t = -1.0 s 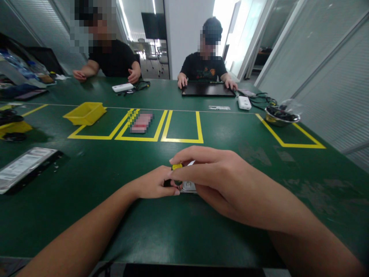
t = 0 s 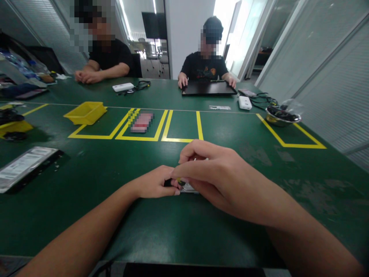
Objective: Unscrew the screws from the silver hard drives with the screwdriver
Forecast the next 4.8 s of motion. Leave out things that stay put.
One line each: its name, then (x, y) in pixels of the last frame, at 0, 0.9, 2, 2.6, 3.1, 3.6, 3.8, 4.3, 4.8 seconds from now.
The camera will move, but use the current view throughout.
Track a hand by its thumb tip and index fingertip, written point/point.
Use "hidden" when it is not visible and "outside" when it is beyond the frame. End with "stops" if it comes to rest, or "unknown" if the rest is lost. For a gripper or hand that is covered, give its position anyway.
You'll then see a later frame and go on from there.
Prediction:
black and yellow screwdriver: (182, 181) (178, 174) (182, 178) (181, 170) (181, 174) (180, 176) (180, 174) (186, 166) (180, 177)
right hand: (188, 178)/(181, 188) (197, 175)/(180, 188) (197, 177)/(189, 191) (181, 173)/(180, 168) (187, 169)/(175, 172) (190, 172)/(170, 172) (186, 167)/(173, 169) (177, 169)/(186, 168) (190, 173)/(171, 178)

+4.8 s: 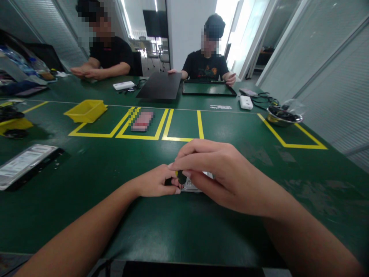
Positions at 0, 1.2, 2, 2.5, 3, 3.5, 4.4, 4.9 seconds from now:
black and yellow screwdriver: (181, 176) (181, 170) (184, 177) (184, 173) (184, 167) (181, 173) (182, 175) (184, 170)
right hand: (192, 172)/(172, 177) (200, 173)/(175, 180) (199, 174)/(179, 183) (191, 170)/(184, 176) (177, 171)/(189, 167) (184, 170)/(185, 178) (190, 169)/(177, 174) (186, 169)/(180, 168)

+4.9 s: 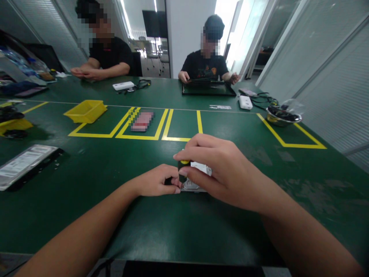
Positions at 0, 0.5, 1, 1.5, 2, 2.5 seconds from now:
black and yellow screwdriver: (184, 169) (194, 164) (233, 150) (226, 158) (230, 157) (225, 158)
left hand: (180, 192)/(180, 187) (179, 192)/(180, 189) (178, 196)/(178, 190) (179, 195)/(179, 190) (179, 191)/(179, 187) (174, 182)/(174, 183)
right hand: (186, 169)/(180, 167) (202, 171)/(186, 153) (242, 161)/(231, 147) (231, 170)/(225, 168) (234, 170)/(231, 168) (207, 192)/(201, 174)

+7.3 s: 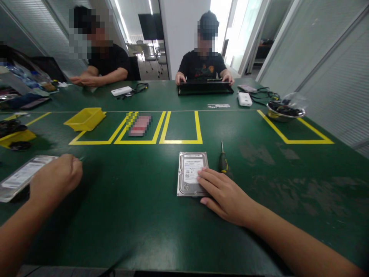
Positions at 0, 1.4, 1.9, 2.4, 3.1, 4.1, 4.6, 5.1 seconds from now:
left hand: (89, 160)/(81, 170) (198, 179)/(198, 179) (198, 183)/(201, 184) (207, 194)/(214, 193) (211, 197)/(214, 200) stops
right hand: (203, 201)/(196, 180) (206, 199)/(198, 179) (210, 199)/(205, 176) (212, 198)/(205, 186) (212, 196)/(205, 184) (215, 197)/(208, 188) (216, 198)/(213, 191) (217, 198)/(213, 191)

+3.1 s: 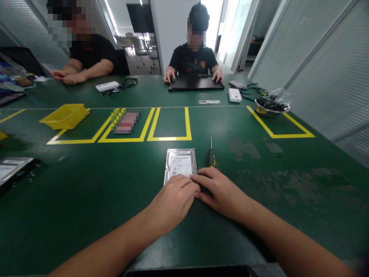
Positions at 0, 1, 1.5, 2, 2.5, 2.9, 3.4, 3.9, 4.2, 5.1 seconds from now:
right hand: (197, 192)/(191, 180) (200, 192)/(194, 184) (202, 193)/(199, 187) (202, 193)/(198, 187) (205, 194)/(196, 181) (211, 179)/(204, 170) (211, 169)/(209, 159) (210, 164)/(206, 159) (215, 157)/(210, 148) (219, 158)/(215, 144)

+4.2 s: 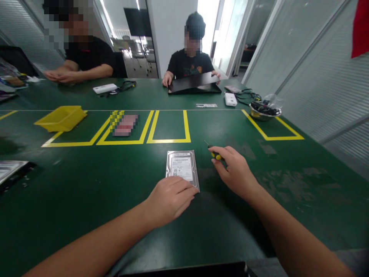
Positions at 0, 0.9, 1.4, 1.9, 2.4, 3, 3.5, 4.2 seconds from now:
black and yellow screwdriver: (215, 154) (219, 160) (210, 168) (210, 168) (211, 170) (213, 167) (213, 169) (214, 170)
right hand: (215, 159)/(209, 150) (220, 159)/(216, 146) (211, 169)/(206, 154) (210, 170)/(207, 156) (212, 172)/(209, 157) (215, 168)/(212, 155) (215, 171)/(211, 156) (217, 170)/(210, 158)

